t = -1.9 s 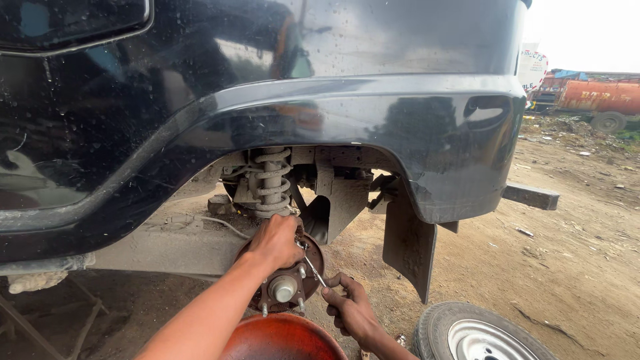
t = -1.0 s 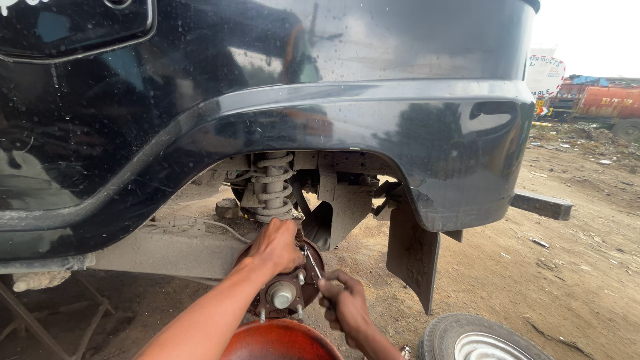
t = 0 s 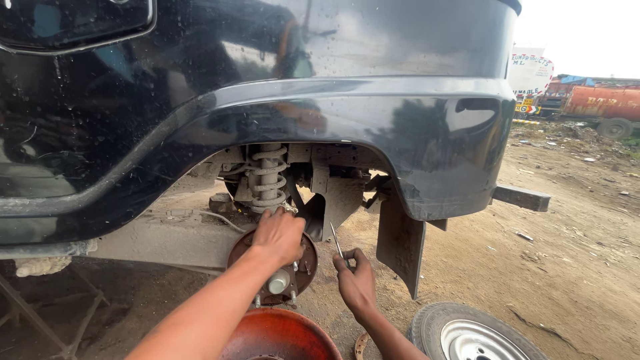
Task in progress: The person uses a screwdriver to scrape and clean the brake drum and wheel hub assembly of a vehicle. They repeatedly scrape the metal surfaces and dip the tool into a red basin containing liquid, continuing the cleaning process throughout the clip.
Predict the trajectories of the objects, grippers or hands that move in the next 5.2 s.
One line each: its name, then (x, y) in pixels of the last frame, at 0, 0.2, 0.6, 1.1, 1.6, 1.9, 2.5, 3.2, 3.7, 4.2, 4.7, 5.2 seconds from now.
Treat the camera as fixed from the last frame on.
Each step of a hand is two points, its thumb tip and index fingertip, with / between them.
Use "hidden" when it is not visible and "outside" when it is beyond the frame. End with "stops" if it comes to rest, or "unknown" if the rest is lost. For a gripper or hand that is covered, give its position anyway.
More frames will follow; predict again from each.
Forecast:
screwdriver with green and black handle: (340, 252) (342, 267) (339, 275) (318, 259) (320, 260) (310, 257) (340, 237) (352, 289) (360, 322) (341, 343) (330, 349) (332, 355)
left hand: (293, 246)/(292, 238) (298, 238)/(300, 233) (312, 231)/(317, 230) (297, 241)/(293, 223) (299, 243)/(296, 227) (297, 240)/(291, 224) (300, 246)/(293, 230) (303, 253)/(305, 246) (289, 359)/(314, 350) outside outside outside
right hand: (336, 255)/(340, 261) (339, 272)/(344, 275) (331, 274)/(338, 276) (318, 267)/(320, 271) (321, 266)/(325, 269) (309, 260)/(305, 265) (340, 239)/(337, 245) (371, 295)/(378, 289) (368, 324)/(368, 316) (345, 345)/(344, 341) (335, 349)/(336, 354) (337, 354)/(342, 353)

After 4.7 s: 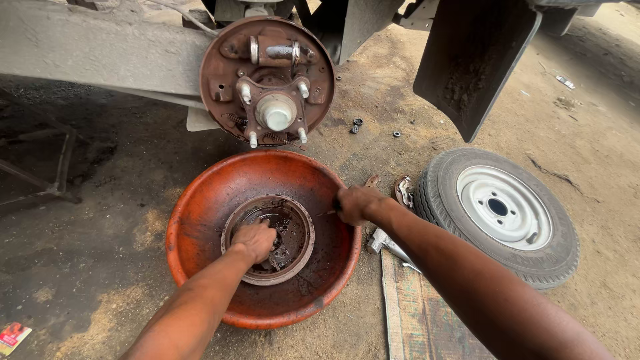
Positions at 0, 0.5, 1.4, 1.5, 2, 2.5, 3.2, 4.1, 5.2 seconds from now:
screwdriver with green and black handle: (335, 211) (336, 216) (331, 202) (331, 203) (330, 210) (323, 214) (324, 212) (318, 211) (300, 184)
left hand: (262, 247)/(261, 245) (272, 242)/(277, 242) (278, 203)/(284, 203) (276, 202)/(283, 205) (273, 198)/(280, 205) (269, 196)/(278, 206) (271, 188)/(284, 197) (280, 190)/(282, 188) (256, 157)/(266, 168)
right hand: (340, 211)/(341, 216) (342, 215)/(347, 215) (341, 203)/(333, 197) (341, 205)/(334, 197) (345, 211)/(334, 208) (339, 210)/(327, 212) (335, 205)/(322, 208) (325, 204)/(320, 209) (305, 196)/(298, 181)

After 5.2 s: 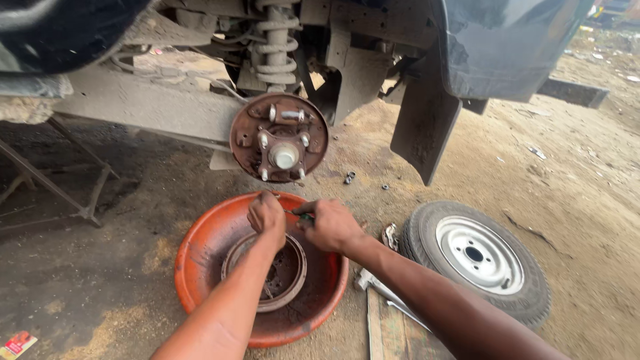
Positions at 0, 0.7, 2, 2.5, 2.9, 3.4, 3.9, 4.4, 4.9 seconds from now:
screwdriver with green and black handle: (300, 215) (295, 214) (312, 219) (326, 218) (357, 213) (379, 180) (348, 126) (315, 142) (305, 138)
small metal brake cylinder piston: hidden hidden (299, 211) (308, 207) (334, 205) (345, 172) (324, 113) hidden hidden
left hand: (265, 194)/(272, 204) (270, 199)/(276, 205) (290, 205)/(308, 209) (297, 200)/(312, 206) (335, 194)/(338, 211) (348, 181)/(331, 187) (328, 129)/(313, 125) (306, 129)/(300, 121) (298, 138)/(297, 128)
right hand: (304, 224)/(299, 213) (294, 223)/(296, 211) (309, 228)/(309, 219) (322, 223)/(320, 208) (355, 221)/(352, 209) (382, 189)/(369, 175) (358, 134)/(351, 137) (319, 151)/(312, 156) (298, 145)/(288, 149)

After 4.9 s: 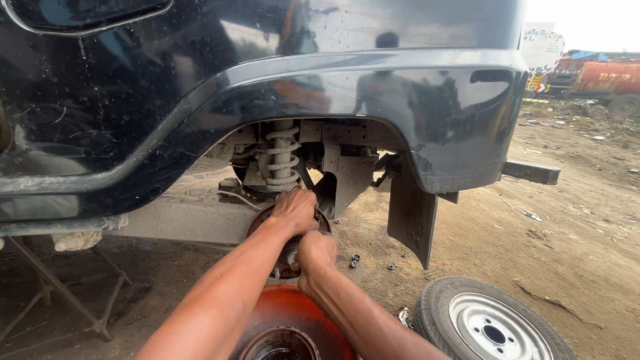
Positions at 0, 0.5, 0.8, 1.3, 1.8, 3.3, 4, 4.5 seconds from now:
screwdriver with green and black handle: (317, 226) (311, 231) (312, 229) (319, 225) (344, 227) (331, 237) (328, 235) (350, 227)
left hand: (310, 224)/(308, 214) (311, 211)/(307, 210) (314, 208)/(308, 208) (315, 207)/(311, 208) (316, 213)/(310, 207) (311, 221)/(311, 213) stops
right hand: (312, 234)/(302, 237) (299, 244)/(309, 230) (290, 243)/(311, 230) (314, 244)/(315, 236) (355, 236)/(338, 220) (330, 239)/(336, 240) (334, 222)/(331, 239) (355, 231)/(365, 238)

